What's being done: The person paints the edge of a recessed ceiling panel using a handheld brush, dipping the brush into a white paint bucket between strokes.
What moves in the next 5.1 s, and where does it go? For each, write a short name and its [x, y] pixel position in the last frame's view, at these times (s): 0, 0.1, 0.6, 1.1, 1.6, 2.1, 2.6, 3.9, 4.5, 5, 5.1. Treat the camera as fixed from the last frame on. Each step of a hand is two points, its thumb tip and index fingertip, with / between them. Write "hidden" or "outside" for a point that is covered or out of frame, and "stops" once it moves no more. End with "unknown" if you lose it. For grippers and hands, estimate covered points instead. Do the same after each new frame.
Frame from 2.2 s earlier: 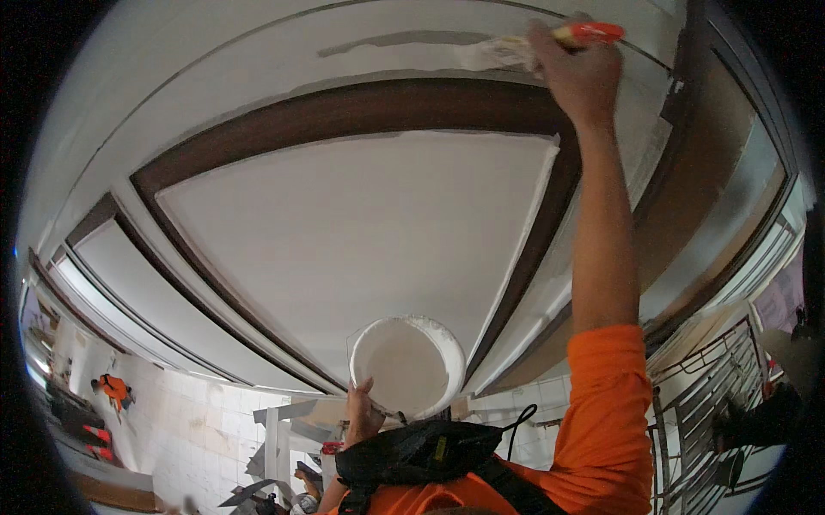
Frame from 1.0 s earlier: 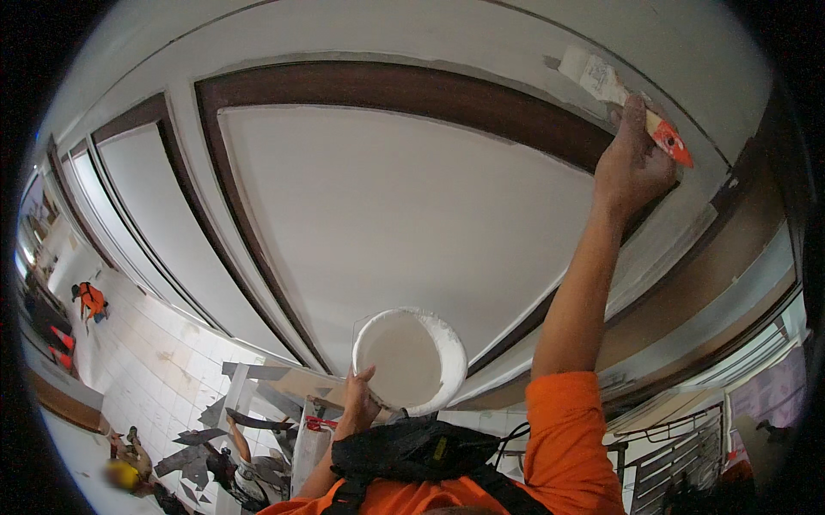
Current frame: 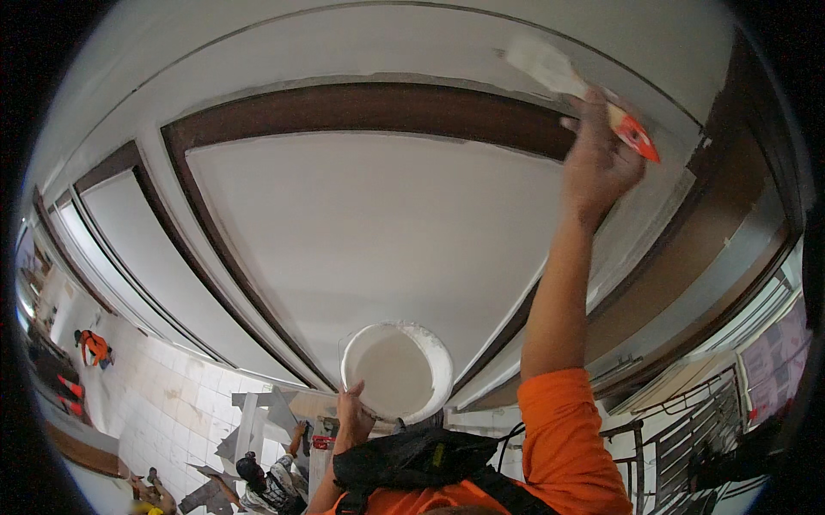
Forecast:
paintbrush with orange-tipped handle: [586, 93] [539, 80] [580, 103] [575, 95] [632, 119] [370, 75] [608, 99] [557, 269] [436, 376] [415, 398] [415, 398]
left hand: [361, 381]/[360, 371] [359, 382]/[358, 371] [360, 380]/[361, 370] [363, 378]/[369, 369] [362, 380]/[364, 369] [363, 382]/[362, 370] [361, 379]/[366, 370] [370, 379]/[367, 363] [368, 394]/[363, 372] [375, 396]/[372, 362] [375, 396]/[371, 362]
right hand: [593, 95]/[591, 91] [543, 83]/[543, 75] [583, 106]/[581, 108] [570, 93]/[570, 87] [632, 113]/[633, 119] [374, 78]/[370, 61] [614, 94]/[609, 102] [573, 278]/[584, 272] [443, 381]/[443, 376] [424, 400]/[413, 392] [422, 403]/[414, 393]

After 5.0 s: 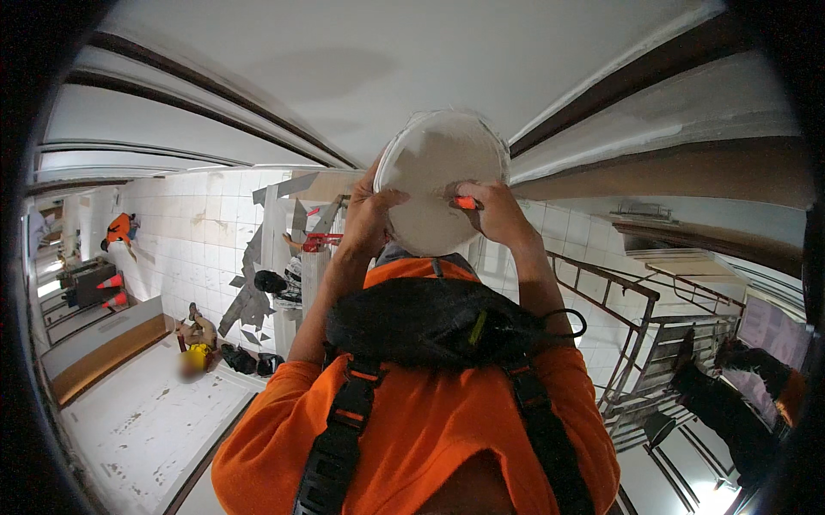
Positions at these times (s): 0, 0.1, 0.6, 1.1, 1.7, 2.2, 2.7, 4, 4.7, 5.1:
white paint bucket: [441, 183] [441, 183] [437, 178] [440, 182] [437, 174] [438, 156] [446, 159] [436, 152] [448, 157] [444, 153]
paintbrush with orange-tipped handle: [454, 200] [453, 199] [507, 174] [521, 176] [478, 177] [500, 161] [533, 148] hidden hidden hidden
left hand: [402, 201]/[400, 151] [402, 200]/[399, 151] [399, 192]/[392, 159] [403, 190]/[397, 163] [392, 181]/[387, 165] [391, 164]/[390, 146] [397, 163]/[402, 147] [387, 161]/[399, 149] [388, 168]/[410, 151] [394, 158]/[400, 145]
right hand: [464, 204]/[452, 192] [461, 206]/[453, 193] [513, 178]/[513, 171] [545, 178]/[542, 172] [474, 187]/[477, 175] [517, 160]/[516, 159] [556, 150]/[549, 148] unknown

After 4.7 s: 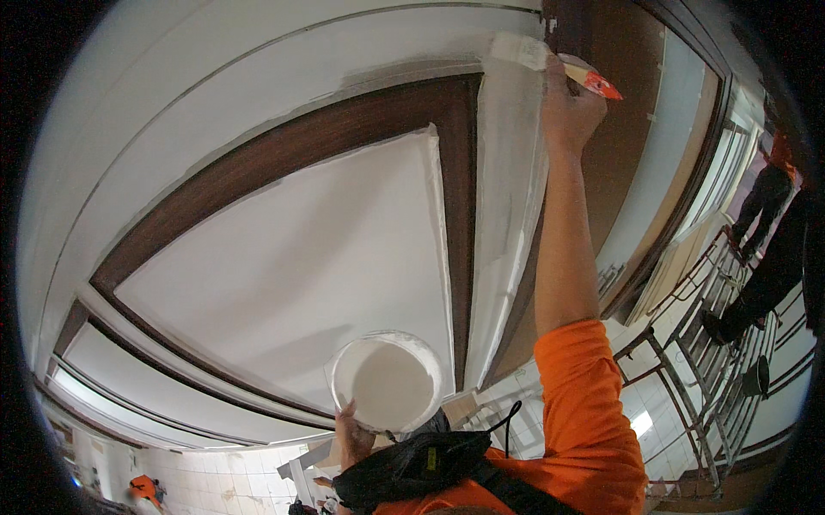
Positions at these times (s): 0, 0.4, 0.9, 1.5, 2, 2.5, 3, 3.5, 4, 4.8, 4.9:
paintbrush with orange-tipped handle: [557, 64] [486, 72] [370, 80] [415, 67] [383, 59] [382, 53] [395, 55] [391, 51] [422, 51] [408, 47] [415, 38]
right hand: [548, 59]/[561, 57] [469, 72]/[477, 59] [339, 82]/[347, 72] [401, 69]/[409, 61] [374, 65]/[386, 57] [380, 41]/[395, 44] [390, 58]/[401, 54] [390, 45]/[402, 43] [416, 64]/[429, 53] [392, 59]/[410, 45] [394, 46]/[410, 40]

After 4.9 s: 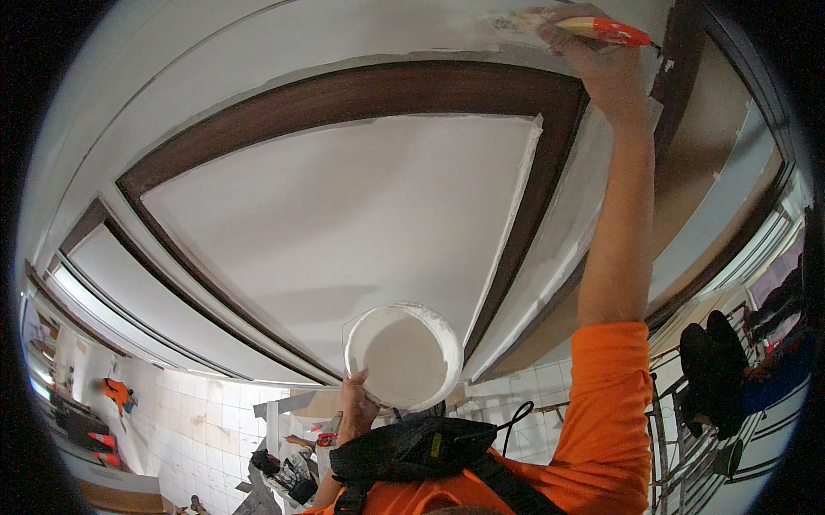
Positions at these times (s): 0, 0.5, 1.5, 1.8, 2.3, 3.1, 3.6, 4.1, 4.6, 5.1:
white paint bucket: [404, 357] [405, 357] [406, 357] [404, 357] [405, 357] [406, 359] [405, 369] [429, 374] [410, 379] [417, 375]
paintbrush with orange-tipped handle: [557, 24] [530, 31] [546, 28] [598, 48] [665, 77] [661, 88] [443, 357] [445, 373] [436, 383] [435, 385]
left hand: [367, 367]/[367, 355] [366, 364]/[369, 355] [367, 366]/[367, 353] [366, 367]/[367, 355] [365, 365]/[369, 353] [366, 368]/[368, 354] [373, 369]/[372, 358] [390, 370]/[390, 351] [376, 380]/[374, 359] [387, 378]/[384, 356]
right hand: [536, 24]/[549, 25] [525, 42]/[536, 36] [543, 46]/[544, 32] [592, 63]/[599, 50] [653, 78]/[658, 70] [651, 97]/[657, 96] [438, 362]/[444, 356] [437, 377]/[441, 371] [438, 384]/[435, 378] [441, 388]/[429, 380]

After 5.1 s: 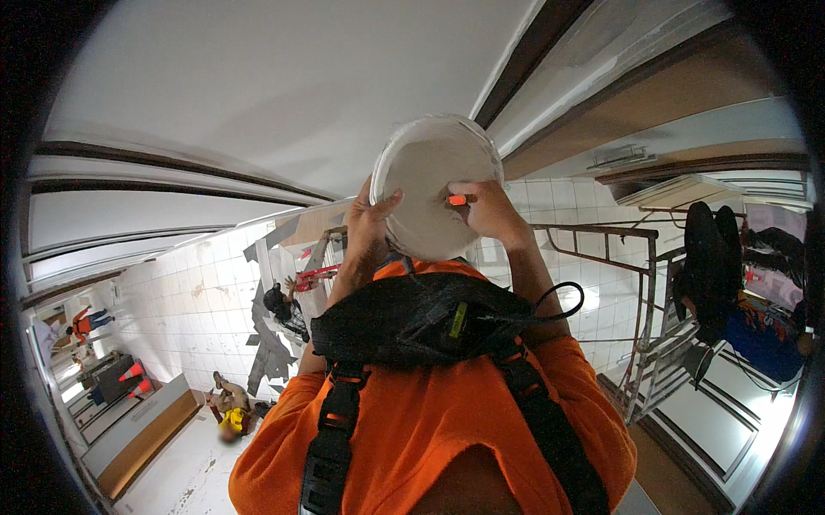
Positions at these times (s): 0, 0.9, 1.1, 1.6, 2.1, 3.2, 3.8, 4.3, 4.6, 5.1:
white paint bucket: [436, 188] [424, 184] [423, 183] [421, 182] [420, 182] [422, 181] [422, 174] stops
paintbrush with orange-tipped handle: [454, 200] [506, 164] [514, 158] [520, 152] [520, 150] [491, 160] [487, 161] [518, 126] hidden hidden
left hand: [400, 194]/[393, 167] [383, 194]/[376, 171] [380, 193]/[372, 171] [378, 190]/[369, 170] [378, 191]/[369, 171] [376, 191]/[368, 174] [377, 187]/[373, 173] [373, 188]/[373, 173] [372, 186]/[374, 172] [371, 191]/[364, 175]
right hand: [462, 204]/[446, 194] [509, 174]/[510, 165] [523, 167]/[527, 156] [537, 163]/[541, 153] [540, 161]/[545, 146] [504, 165]/[509, 158] [498, 162]/[498, 154] [542, 129]/[541, 116] unknown

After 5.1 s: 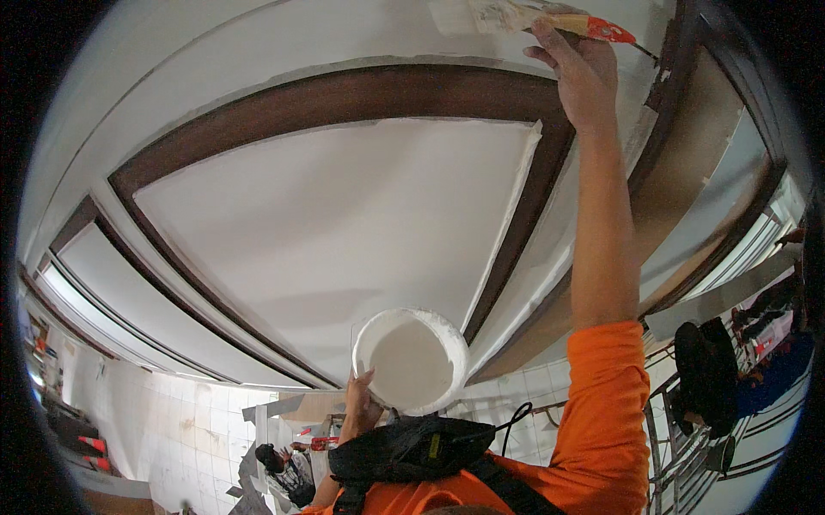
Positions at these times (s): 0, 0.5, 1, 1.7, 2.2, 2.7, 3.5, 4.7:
paintbrush with orange-tipped handle: [536, 18] [526, 21] [504, 22] [521, 21] [544, 26] [519, 25] [553, 28] [584, 49]
right hand: [545, 23]/[542, 12] [539, 25]/[539, 19] [510, 17]/[513, 22] [514, 9]/[519, 10] [547, 26]/[553, 28] [526, 28]/[532, 28] [547, 28]/[556, 31] [588, 53]/[584, 44]

